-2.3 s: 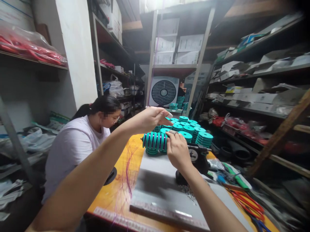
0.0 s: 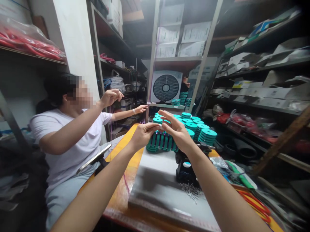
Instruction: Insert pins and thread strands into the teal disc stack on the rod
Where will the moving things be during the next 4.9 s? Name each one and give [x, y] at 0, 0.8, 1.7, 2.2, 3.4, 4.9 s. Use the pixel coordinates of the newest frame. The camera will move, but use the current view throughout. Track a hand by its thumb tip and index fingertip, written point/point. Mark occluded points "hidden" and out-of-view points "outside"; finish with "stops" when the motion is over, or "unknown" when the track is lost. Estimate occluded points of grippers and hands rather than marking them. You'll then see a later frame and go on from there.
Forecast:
left hand: [160, 127]/[163, 128] [158, 127]/[164, 127] [161, 118]/[165, 117] [158, 117]/[162, 118] [141, 153]/[138, 146] [150, 169]/[152, 180]
right hand: [162, 124]/[158, 114] [166, 134]/[162, 129] [156, 150]/[152, 151] [169, 132]/[165, 126] [164, 128]/[164, 133] [156, 125]/[156, 124]

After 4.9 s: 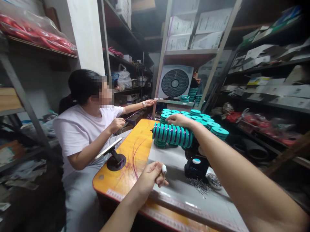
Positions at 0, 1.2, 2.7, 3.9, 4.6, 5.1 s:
left hand: [163, 162]/[164, 173] [165, 135]/[164, 144] [166, 121]/[168, 121] [162, 119]/[164, 120] [159, 120]/[162, 118] [159, 120]/[162, 120]
right hand: [167, 120]/[166, 120] [164, 111]/[158, 110] [165, 117]/[162, 119] [165, 139]/[159, 134] [163, 127]/[160, 130] [162, 144]/[157, 141]

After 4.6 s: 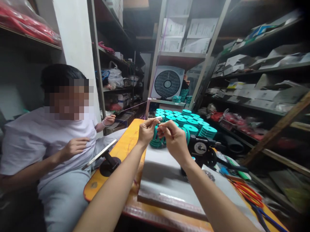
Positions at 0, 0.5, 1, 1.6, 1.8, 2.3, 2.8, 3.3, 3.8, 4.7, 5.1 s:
left hand: [158, 120]/[160, 118] [158, 120]/[160, 120] [154, 123]/[156, 123] [146, 135]/[149, 137] [152, 125]/[152, 120] [172, 117]/[173, 118] [164, 134]/[164, 134] [156, 139]/[158, 140] [138, 149]/[141, 148] [153, 123]/[152, 122] [153, 125]/[151, 122]
right hand: [163, 127]/[160, 130] [162, 145]/[157, 141] [172, 126]/[171, 129] [173, 125]/[173, 130] [173, 125]/[173, 130] [176, 125]/[176, 114] [176, 126]/[174, 117] stops

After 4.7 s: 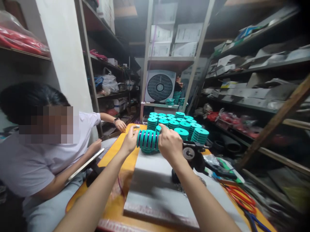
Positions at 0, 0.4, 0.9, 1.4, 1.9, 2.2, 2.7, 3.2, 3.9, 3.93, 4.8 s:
small dark metal nut: hidden hidden hidden hidden [137, 137] [136, 138] [136, 135] [135, 135] [136, 136] [135, 137] [130, 138]

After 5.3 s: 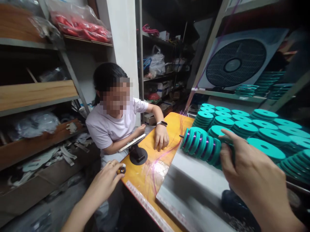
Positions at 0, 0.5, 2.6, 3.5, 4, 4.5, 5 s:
stack of teal discs wound with purple thread: [213, 150] [217, 151] outside [306, 161] [286, 154] [282, 155] [283, 153]
left hand: [124, 173]/[127, 168] [148, 163]/[151, 155] outside [309, 133]/outside [295, 133]/outside [286, 138]/[304, 150] [283, 138]/[304, 149]
right hand: [221, 145]/[223, 130] [247, 173]/[251, 139] unknown

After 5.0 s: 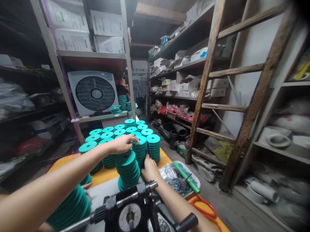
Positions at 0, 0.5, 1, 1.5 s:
right hand: [141, 165]/[144, 159] [142, 163]/[146, 158] [152, 169]/[145, 164] [142, 177]/[139, 174]

